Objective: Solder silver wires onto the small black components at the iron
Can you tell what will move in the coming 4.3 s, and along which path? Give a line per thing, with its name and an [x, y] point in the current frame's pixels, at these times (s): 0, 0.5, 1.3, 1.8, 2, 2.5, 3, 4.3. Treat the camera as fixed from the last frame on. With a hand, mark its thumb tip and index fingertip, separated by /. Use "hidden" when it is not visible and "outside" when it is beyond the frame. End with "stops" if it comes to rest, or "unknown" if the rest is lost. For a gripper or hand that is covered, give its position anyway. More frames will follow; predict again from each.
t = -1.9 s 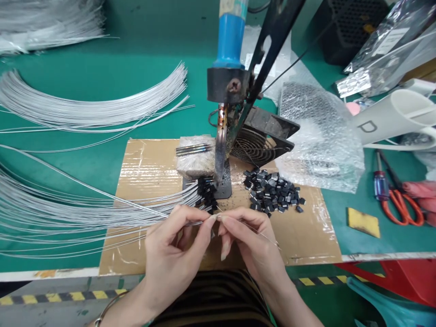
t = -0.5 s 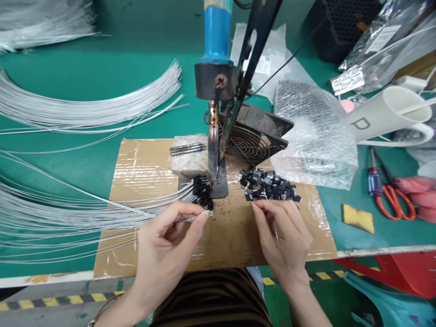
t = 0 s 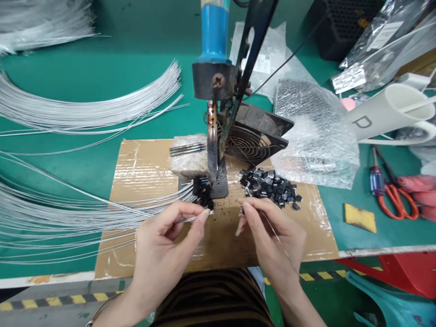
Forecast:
thin solder wire: [272, 228] [261, 228] [251, 225] [251, 224] [253, 227] [249, 233] [251, 223] [255, 223]
long silver wires: [92, 195] [92, 195] [98, 189] [99, 188] [99, 187] [98, 184] [97, 178] [92, 174]
small black component: [243, 211] [227, 212] [217, 214] [217, 214] [219, 210] [216, 200] [214, 189] [215, 186]
left hand: [200, 214]/[200, 218] [202, 214]/[202, 218] [208, 216]/[208, 222] [208, 215]/[209, 223] [208, 213]/[211, 220] [207, 201]/[206, 208] [205, 192]/[205, 197] [205, 187]/[206, 192]
right hand: [246, 206]/[238, 204] [230, 208]/[224, 206] [221, 212]/[215, 206] [222, 211]/[215, 206] [236, 208]/[218, 199] [233, 210]/[234, 222] [230, 203]/[236, 215] [230, 198]/[235, 211]

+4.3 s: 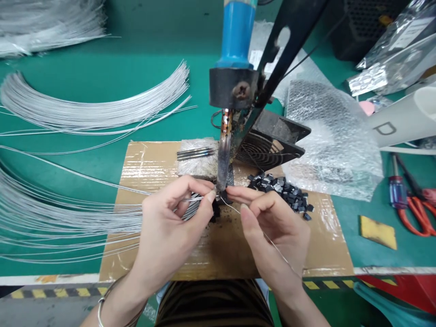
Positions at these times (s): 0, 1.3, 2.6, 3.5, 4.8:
thin solder wire: [267, 238] [258, 234] [256, 233] [254, 240] [250, 243]
right hand: [240, 208]/[245, 223] [237, 210]/[243, 223] [235, 212]/[240, 222] [233, 216]/[236, 222] [231, 214]/[232, 221]

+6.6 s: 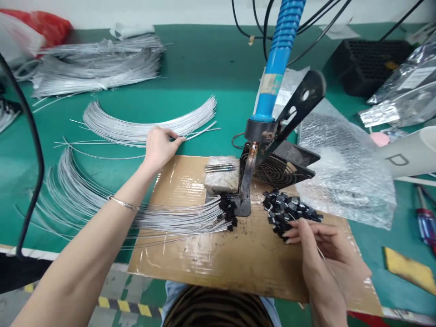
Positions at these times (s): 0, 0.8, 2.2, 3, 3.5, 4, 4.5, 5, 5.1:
thin solder wire: [319, 250] [336, 261] [269, 252] [270, 253] [274, 247] [273, 246] stops
long silver wires: [133, 157] [106, 163] [153, 196] [168, 194] [168, 194] [168, 195] [170, 197] stops
left hand: [184, 138]/[179, 140] [171, 154]/[169, 159] [233, 231]/[225, 243] [233, 228]/[229, 238] [232, 232]/[229, 243] [231, 232]/[230, 239] [231, 228]/[231, 239] [233, 226]/[235, 235] [233, 226]/[235, 234]
right hand: [305, 224]/[304, 232] [319, 224]/[314, 229] [252, 231]/[249, 245] [242, 233]/[236, 231] [241, 233]/[238, 238] [244, 230]/[238, 234] [245, 229]/[241, 233] [251, 228]/[238, 225] [251, 229]/[237, 224]

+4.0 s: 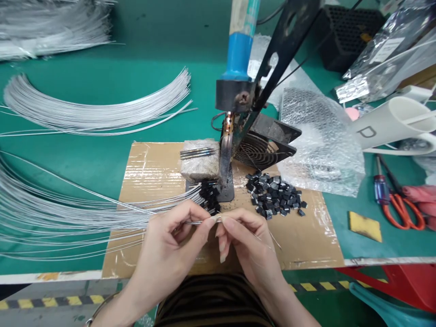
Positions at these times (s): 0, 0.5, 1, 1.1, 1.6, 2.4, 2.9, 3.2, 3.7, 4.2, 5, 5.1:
thin solder wire: [255, 231] [257, 228] [256, 229] [256, 229] [252, 232] [254, 229] [256, 229] [256, 227] [255, 230] [258, 227] [306, 242] [298, 243]
long silver wires: [101, 196] [102, 199] [102, 200] [102, 200] [103, 199] [104, 193] [105, 193] [106, 194] [106, 195] [106, 196] [116, 201] [116, 200]
left hand: [212, 222]/[211, 229] [211, 218]/[212, 229] [214, 216]/[216, 225] [214, 216]/[216, 224] [211, 216]/[211, 222] [210, 220]/[211, 226] [212, 219]/[212, 227] [214, 219]/[215, 223] [213, 222]/[213, 227] [215, 220]/[215, 223] [207, 212]/[210, 211] [208, 213]/[210, 212]
right hand: [225, 219]/[219, 224] [225, 218]/[221, 222] [231, 215]/[218, 214] [232, 216]/[217, 213] [223, 217]/[219, 217] [225, 218]/[223, 224] [228, 219]/[224, 226] [228, 217]/[224, 220] [228, 218]/[224, 224] [229, 217]/[225, 220] [280, 214]/[272, 212] [269, 214]/[266, 211]

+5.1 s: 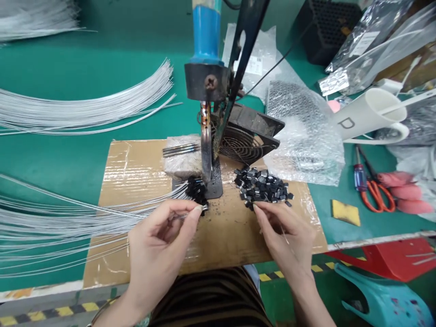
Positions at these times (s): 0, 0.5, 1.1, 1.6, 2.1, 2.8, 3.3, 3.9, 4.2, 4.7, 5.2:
thin solder wire: [284, 234] [281, 232] [250, 225] [246, 223] [243, 226] [239, 220] [239, 216] [239, 217] [240, 218] [239, 220] [239, 223]
long silver wires: [85, 206] [80, 204] [84, 201] [85, 199] [85, 194] [83, 184] [81, 182] [79, 182] [75, 181] stops
small black component: [253, 206] [244, 210] [212, 215] [210, 215] [214, 204] [209, 188] stops
left hand: [194, 212]/[196, 211] [196, 213]/[195, 216] [203, 218]/[205, 225] [203, 217]/[205, 223] [204, 207]/[206, 213] [200, 192]/[201, 197] stops
right hand: [257, 208]/[254, 205] [247, 208]/[251, 208] [215, 210]/[210, 208] [214, 209]/[208, 207] [238, 209]/[230, 206] [221, 204]/[227, 215] [223, 202]/[230, 213] [223, 202]/[228, 214] [223, 202]/[228, 214] [223, 202]/[227, 214] [220, 205]/[224, 215]

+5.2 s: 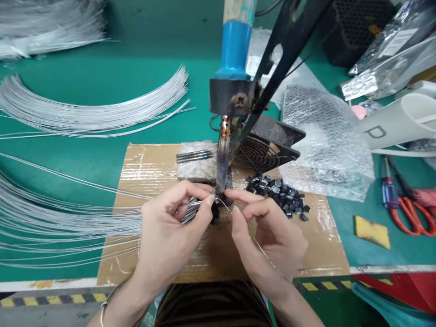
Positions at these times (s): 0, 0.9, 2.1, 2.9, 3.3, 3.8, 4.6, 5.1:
thin solder wire: [253, 238] [251, 239] [250, 239] [249, 239] [250, 240] [249, 240] [249, 241] [271, 239]
long silver wires: [97, 186] [95, 187] [95, 186] [94, 187] [94, 186] [93, 187] [93, 188] [88, 198]
small black component: [222, 197] [222, 198] [221, 198] [221, 199] [221, 199] [221, 200] [221, 200] [215, 202]
left hand: [212, 199]/[214, 204] [212, 199]/[215, 205] [211, 200]/[214, 205] [212, 201]/[215, 206] [211, 201]/[214, 206] [211, 201]/[214, 207] [211, 201]/[214, 208] [201, 206]/[206, 212]
right hand: [233, 216]/[239, 228] [232, 216]/[235, 225] [231, 217]/[234, 225] [230, 215]/[232, 222] [229, 215]/[232, 221] [229, 215]/[231, 219] [229, 214]/[231, 220] [249, 209]/[253, 218]

